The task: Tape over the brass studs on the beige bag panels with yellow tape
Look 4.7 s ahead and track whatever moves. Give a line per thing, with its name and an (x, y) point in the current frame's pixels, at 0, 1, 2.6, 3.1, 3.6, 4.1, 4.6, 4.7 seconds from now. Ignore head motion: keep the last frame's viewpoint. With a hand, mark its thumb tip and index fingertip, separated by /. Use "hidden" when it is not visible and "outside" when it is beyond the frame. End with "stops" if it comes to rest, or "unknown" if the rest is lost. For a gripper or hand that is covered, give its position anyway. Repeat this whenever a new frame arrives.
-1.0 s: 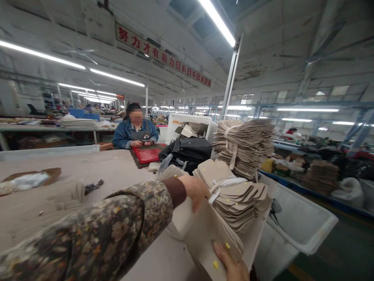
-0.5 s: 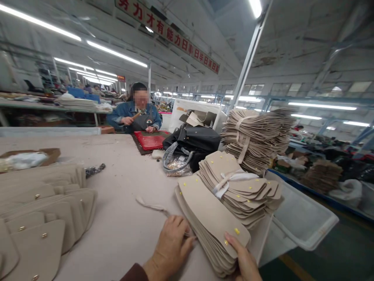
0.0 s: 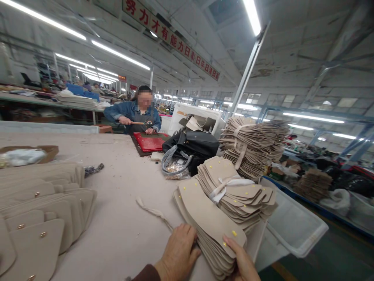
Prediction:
left hand: (195, 250)/(196, 243) (199, 230)/(196, 226) (187, 183)/(183, 175) (186, 189)/(185, 182) (187, 192)/(182, 183) stops
right hand: (224, 234)/(222, 233) (223, 233)/(223, 230) (234, 231)/(249, 237) (235, 237)/(242, 235) (238, 212)/(262, 214) (238, 209)/(259, 203) unknown

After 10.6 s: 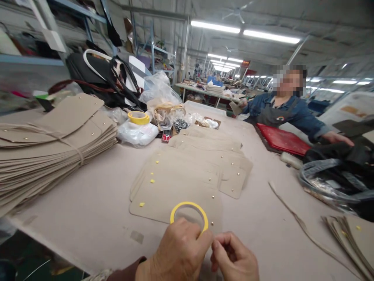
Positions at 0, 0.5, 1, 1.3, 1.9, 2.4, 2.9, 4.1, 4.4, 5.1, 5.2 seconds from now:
thin yellow tape roll: (189, 221) (194, 220) (186, 213) (186, 213) (186, 213) (184, 213) (185, 224) (186, 214) (185, 214) (183, 214) (181, 217)
beige bag panel with studs: (174, 201) (174, 201) (174, 201) (174, 201) (171, 208) (168, 217) (162, 229) stops
beige bag panel with studs: (180, 183) (180, 183) (180, 183) (180, 183) (180, 183) (180, 183) (180, 183) (180, 183) (180, 183) (174, 203) (174, 204)
left hand: (204, 242)/(203, 250) (205, 232)/(209, 240) (198, 233)/(197, 234) (196, 234)/(197, 235) (195, 233)/(196, 235) (192, 229)/(205, 220) (194, 243)/(204, 237) (198, 237)/(197, 238) (196, 235)/(197, 237) (194, 229)/(202, 220) (194, 232)/(201, 213)

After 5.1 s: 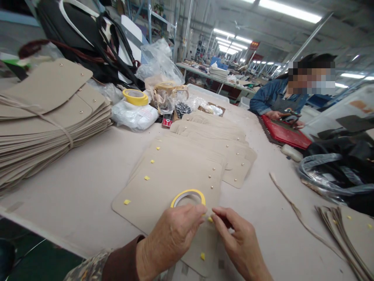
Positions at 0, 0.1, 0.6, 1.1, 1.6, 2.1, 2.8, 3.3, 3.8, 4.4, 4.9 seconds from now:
thin yellow tape roll: (188, 205) (187, 208) (184, 212) (184, 191) (182, 194) (181, 193) (179, 192) (186, 198) (185, 198) (186, 188) (183, 190)
beige bag panel with studs: (177, 192) (178, 193) (178, 193) (178, 193) (174, 210) (173, 217) stops
left hand: (200, 220)/(209, 211) (200, 223)/(209, 205) (194, 226)/(200, 233) (197, 207)/(197, 214) (190, 210)/(191, 213) (189, 210)/(191, 213) (190, 205)/(190, 209) (197, 215)/(208, 198) (198, 213)/(199, 220) (195, 205)/(196, 208) (193, 206)/(196, 210)
right hand: (214, 219)/(211, 216) (215, 223)/(209, 216) (209, 228)/(202, 233) (216, 203)/(215, 213) (211, 206)/(215, 217) (206, 210)/(208, 217) (208, 213)/(206, 218) (210, 219)/(204, 213) (211, 218)/(204, 219) (214, 196)/(213, 204) (211, 196)/(213, 196)

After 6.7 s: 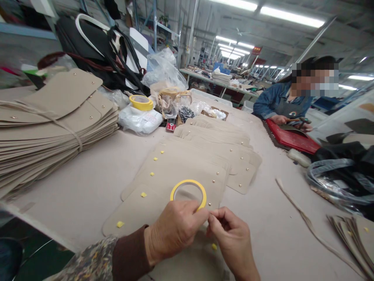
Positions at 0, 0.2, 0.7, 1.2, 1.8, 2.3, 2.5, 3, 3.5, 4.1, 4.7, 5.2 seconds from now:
thin yellow tape roll: (188, 197) (187, 195) (184, 192) (184, 192) (182, 189) (187, 194) (189, 196) (192, 193) (192, 187) (190, 189) (189, 185) (195, 188)
left hand: (201, 219)/(202, 227) (198, 213)/(198, 218) (193, 211)/(192, 213) (192, 212)/(192, 213) (191, 202)/(193, 205) (195, 209)/(210, 193) (198, 212)/(211, 197) (202, 204)/(205, 210) (202, 204)/(202, 207) (201, 204)/(201, 208) (197, 198)/(201, 202) (206, 203)/(216, 189)
right hand: (210, 213)/(209, 219) (214, 203)/(214, 210) (209, 203)/(212, 213) (209, 202)/(212, 202) (209, 202)/(208, 209) (214, 211)/(208, 205) (210, 213)/(202, 211) (212, 205)/(209, 207) (216, 191)/(216, 196) (216, 191)/(218, 191) (211, 198)/(211, 205) (216, 205)/(210, 199)

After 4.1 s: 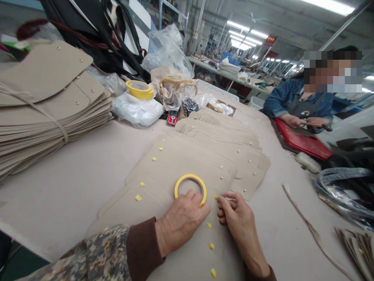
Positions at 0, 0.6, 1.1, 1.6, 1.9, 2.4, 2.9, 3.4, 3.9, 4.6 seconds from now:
thin yellow tape roll: (191, 192) (190, 189) (197, 196) (194, 198) (202, 196) (193, 185) (192, 182) (196, 188) (195, 194) (192, 192)
left hand: (201, 211)/(201, 215) (198, 205)/(202, 209) (210, 216)/(223, 200) (207, 213)/(207, 219) (213, 210)/(212, 215) (203, 202)/(202, 205) (200, 197)/(201, 201) (205, 204)/(213, 201) (208, 217)/(215, 206) (205, 212)/(203, 217)
right hand: (219, 197)/(221, 196) (214, 204)/(213, 211) (221, 218)/(214, 211) (219, 218)/(212, 216) (224, 200)/(221, 204) (220, 193)/(219, 199) (223, 198)/(221, 200) (225, 196)/(223, 193) (217, 218)/(208, 218) (221, 212)/(219, 219)

